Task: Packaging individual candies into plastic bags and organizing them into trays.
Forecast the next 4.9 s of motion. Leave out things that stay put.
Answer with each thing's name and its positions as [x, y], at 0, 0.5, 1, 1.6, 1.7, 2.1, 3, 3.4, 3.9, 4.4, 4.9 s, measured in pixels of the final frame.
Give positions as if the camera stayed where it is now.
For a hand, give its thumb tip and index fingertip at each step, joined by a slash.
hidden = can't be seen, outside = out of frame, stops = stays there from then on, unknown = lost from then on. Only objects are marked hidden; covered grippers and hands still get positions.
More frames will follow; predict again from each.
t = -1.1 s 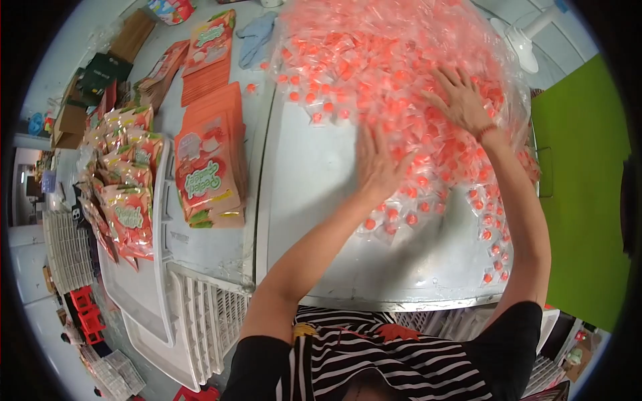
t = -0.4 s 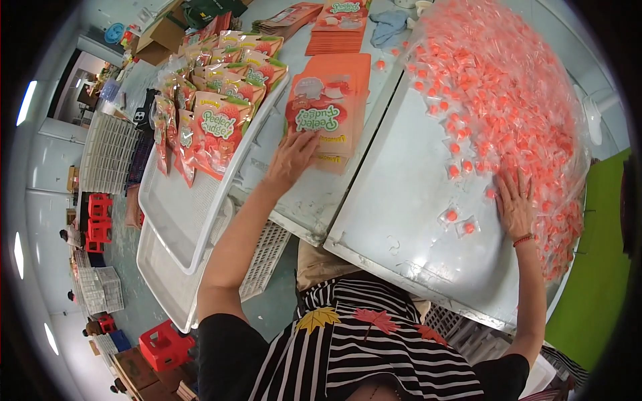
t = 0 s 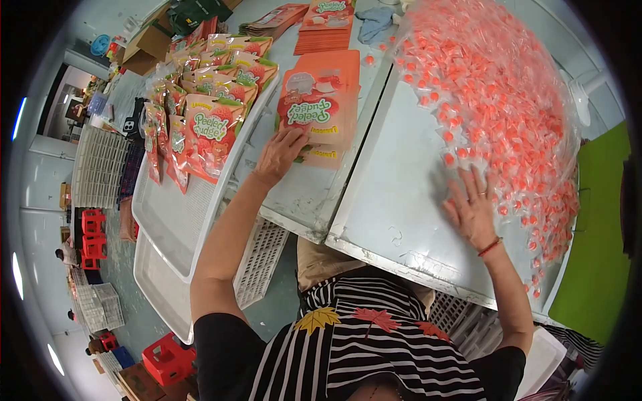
orange printed candy pouch: [309, 103] [312, 101] [328, 114] [380, 161] [383, 162] [393, 170] [401, 177] [419, 210] [396, 229] [336, 210] [312, 213]
handful of wrapped red candies: hidden hidden hidden hidden hidden hidden hidden hidden [469, 186] [458, 175] [434, 191]
left hand: [302, 147]/[307, 134] [317, 139]/[309, 140] [360, 154]/[349, 154] [399, 206]/[389, 196] [401, 211]/[393, 199] [402, 215]/[387, 203] [420, 226]/[438, 208] [441, 271]/[469, 250] [408, 241]/[436, 227] [351, 220]/[358, 182] [329, 209]/[318, 174]
right hand: [450, 200]/[455, 179] [387, 214]/[383, 196] [417, 178]/[415, 166] [408, 211]/[406, 197] [411, 215]/[411, 202] [418, 218]/[415, 207] [422, 218]/[413, 207] [439, 211]/[421, 199] [411, 237]/[401, 221] [451, 156]/[459, 144] [491, 215]/[491, 203]

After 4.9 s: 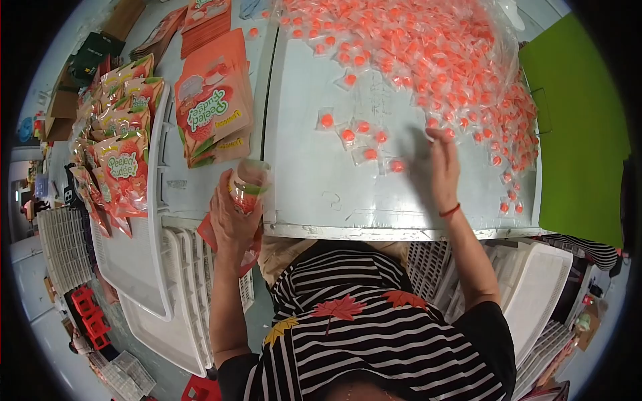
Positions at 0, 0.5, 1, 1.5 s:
handful of wrapped red candies: [361, 138] [346, 143] [343, 148] [353, 171]
right hand: [435, 143]/[431, 130] [377, 148]/[372, 128] [332, 117]/[324, 118] [344, 206]/[325, 164]

